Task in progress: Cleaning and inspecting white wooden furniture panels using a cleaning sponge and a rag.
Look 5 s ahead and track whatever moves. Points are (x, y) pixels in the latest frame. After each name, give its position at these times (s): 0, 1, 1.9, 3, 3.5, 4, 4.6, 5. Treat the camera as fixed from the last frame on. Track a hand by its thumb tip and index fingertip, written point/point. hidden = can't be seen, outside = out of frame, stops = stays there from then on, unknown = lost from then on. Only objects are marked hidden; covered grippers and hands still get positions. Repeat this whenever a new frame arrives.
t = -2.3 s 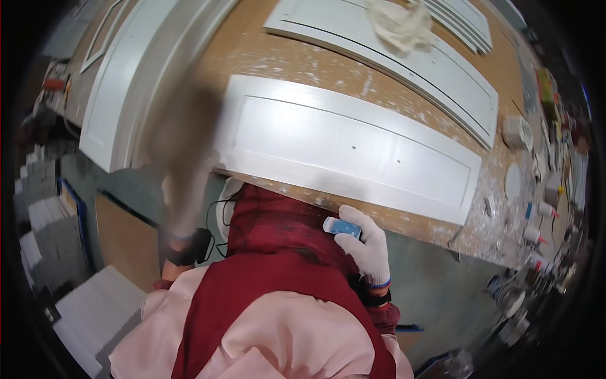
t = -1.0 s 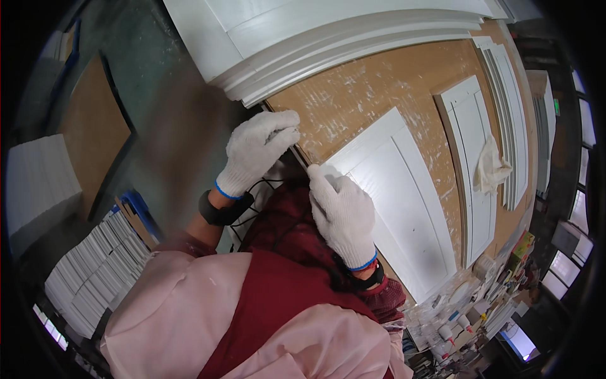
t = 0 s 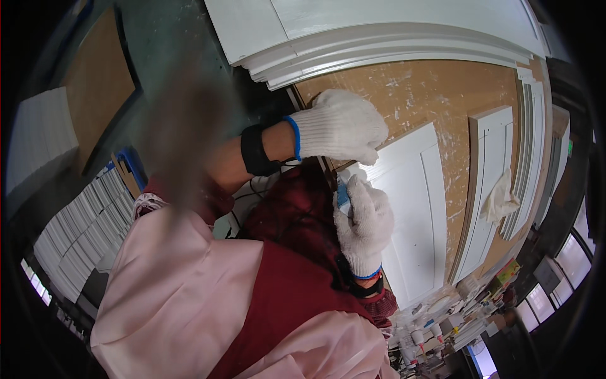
blue and white sponge: (343, 193) (323, 180) (328, 184) (380, 193) (380, 194) (364, 201) (353, 178) (368, 180)
white wooden panel with two holes: (409, 223) (402, 218) (400, 219) (403, 218) (404, 219) (404, 218) (401, 219) (398, 214)
right hand: (339, 204)/(353, 174) (321, 194)/(330, 157) (326, 187)/(334, 167) (362, 184)/(385, 176) (363, 185)/(387, 177) (346, 200)/(375, 184) (332, 193)/(334, 166) (352, 204)/(366, 179)

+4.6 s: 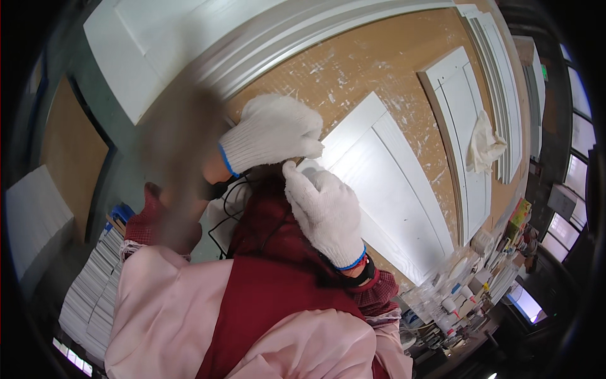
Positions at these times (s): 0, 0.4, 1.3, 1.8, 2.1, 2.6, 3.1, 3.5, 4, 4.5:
blue and white sponge: (309, 174) (320, 172) (384, 238) (392, 238) (403, 233) (426, 262) (437, 259) (436, 258) (437, 259) (430, 248)
white wooden panel with two holes: (386, 197) (388, 192) (395, 210) (372, 209) (379, 207) (391, 214) (392, 215) (391, 214) (390, 214) (395, 220)
left hand: (306, 148)/(295, 141) (311, 147)/(298, 140) (319, 144)/(299, 130) (305, 131)/(290, 107) (338, 147)/(329, 124) (360, 233)/(362, 215) (356, 238)/(368, 219) (355, 238)/(365, 217) (355, 238)/(364, 215) (360, 240)/(369, 220)
right hand: (293, 195)/(285, 169) (313, 200)/(316, 172) (372, 243)/(386, 223) (386, 242)/(399, 225) (394, 236)/(416, 223) (425, 257)/(427, 256) (437, 255)/(436, 258) (435, 255)/(437, 255) (435, 255)/(436, 256) (429, 244)/(431, 245)

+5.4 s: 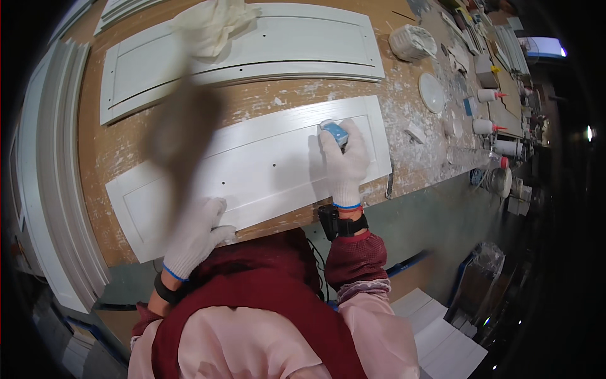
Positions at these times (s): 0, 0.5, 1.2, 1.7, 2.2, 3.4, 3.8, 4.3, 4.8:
blue and white sponge: (334, 134) (340, 148) (387, 156) (377, 145) (376, 142) (374, 106) (371, 97) (395, 106) (392, 96)
left hand: (229, 232)/(218, 211) (226, 230)/(217, 208) (252, 234)/(254, 200) stops
right hand: (323, 134)/(332, 129) (326, 152)/(333, 141) (384, 158)/(391, 142) (372, 147)/(380, 129) (374, 147)/(382, 125) (373, 107)/(378, 95) (368, 99)/(373, 89) (390, 106)/(397, 96) (386, 93)/(392, 84)

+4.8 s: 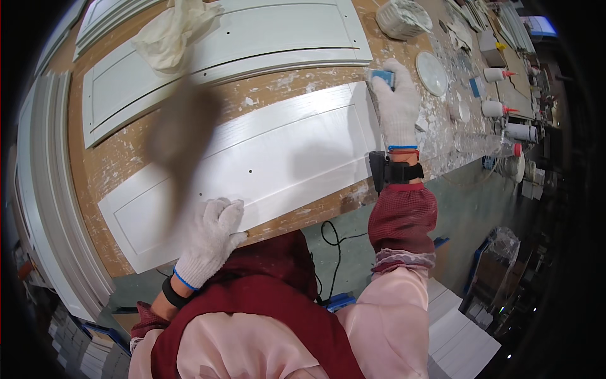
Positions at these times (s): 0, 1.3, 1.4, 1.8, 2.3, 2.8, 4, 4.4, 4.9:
blue and white sponge: (382, 79) (224, 187) (222, 190) hidden hidden hidden hidden hidden hidden
thin metal scraper blade: hidden (388, 184) (387, 182) (385, 176) (339, 136) (345, 115) (349, 94) (346, 96) (347, 129)
left hand: (238, 239)/(237, 204) (238, 198)/(243, 180) (235, 203)/(231, 179) (211, 190)/(207, 168) (195, 189)/(187, 174) (193, 191)/(186, 179) stops
right hand: (374, 76)/(382, 65) (324, 194)/(342, 170) (386, 181)/(404, 170) (383, 174)/(388, 171) (341, 150)/(342, 133) (346, 123)/(349, 111) (351, 109)/(354, 98) (350, 108)/(352, 96) (352, 145)/(353, 127)

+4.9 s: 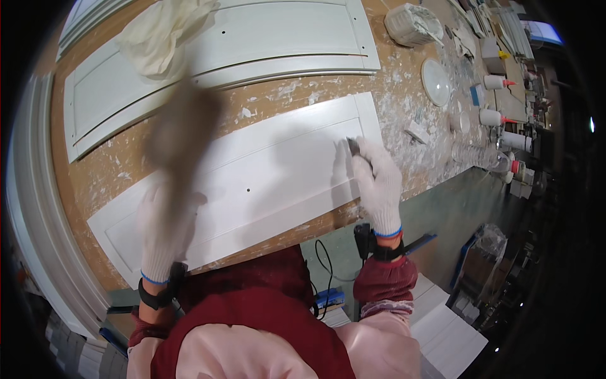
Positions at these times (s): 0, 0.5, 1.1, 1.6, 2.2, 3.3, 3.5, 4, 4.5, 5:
blue and white sponge: hidden (172, 217) (186, 210) (138, 251) (112, 285) (202, 268) (204, 257) (213, 242) (232, 233) (232, 240)
white wooden panel with two holes: (230, 193) (230, 193) (230, 193) (230, 193) (227, 190) (193, 197) (188, 193) (202, 177) (213, 161) (208, 165)
cream cloth rag: (165, 36) (165, 36) (165, 36) (165, 36) (165, 36) (165, 36) (151, 23) (127, 75) (108, 233) (106, 234)
thin metal scraper blade: (353, 147) (361, 130) (244, 174) hidden hidden hidden hidden hidden hidden hidden
left hand: (184, 207)/(179, 199) (178, 212)/(170, 207) (188, 212)/(179, 204) (142, 252)/(131, 250) (117, 272)/(111, 268) (201, 267)/(192, 262) (201, 255)/(194, 250) (201, 235)/(195, 231) (215, 223)/(210, 201) (220, 239)/(220, 219)
right hand: (355, 160)/(357, 141) (360, 149)/(365, 126) (263, 187)/(250, 173) (256, 150)/(251, 138) (379, 192)/(380, 176) (189, 46)/(185, 2) (176, 45)/(164, 23) (148, 88)/(146, 76) (141, 246)/(134, 237) (136, 245)/(130, 232)

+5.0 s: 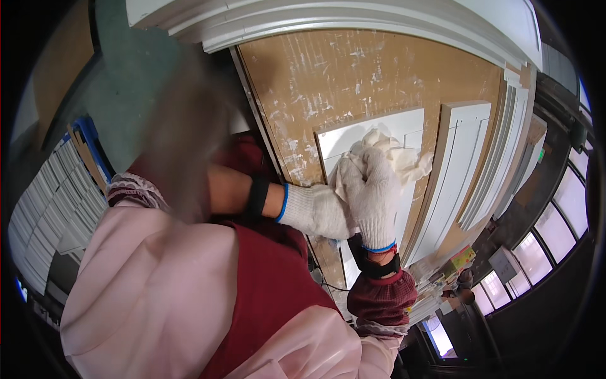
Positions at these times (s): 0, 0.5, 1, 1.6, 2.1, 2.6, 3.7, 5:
cream cloth rag: (390, 159) (391, 161) (385, 159) (399, 154) (387, 128) (383, 130) (385, 145) (382, 140)
right hand: (344, 162)/(355, 152) (349, 166)/(356, 155) (351, 163)/(358, 150) (379, 148)/(387, 138) (330, 159)/(331, 137) (330, 159)/(328, 137) (372, 163)/(377, 164) (328, 150)/(333, 140)

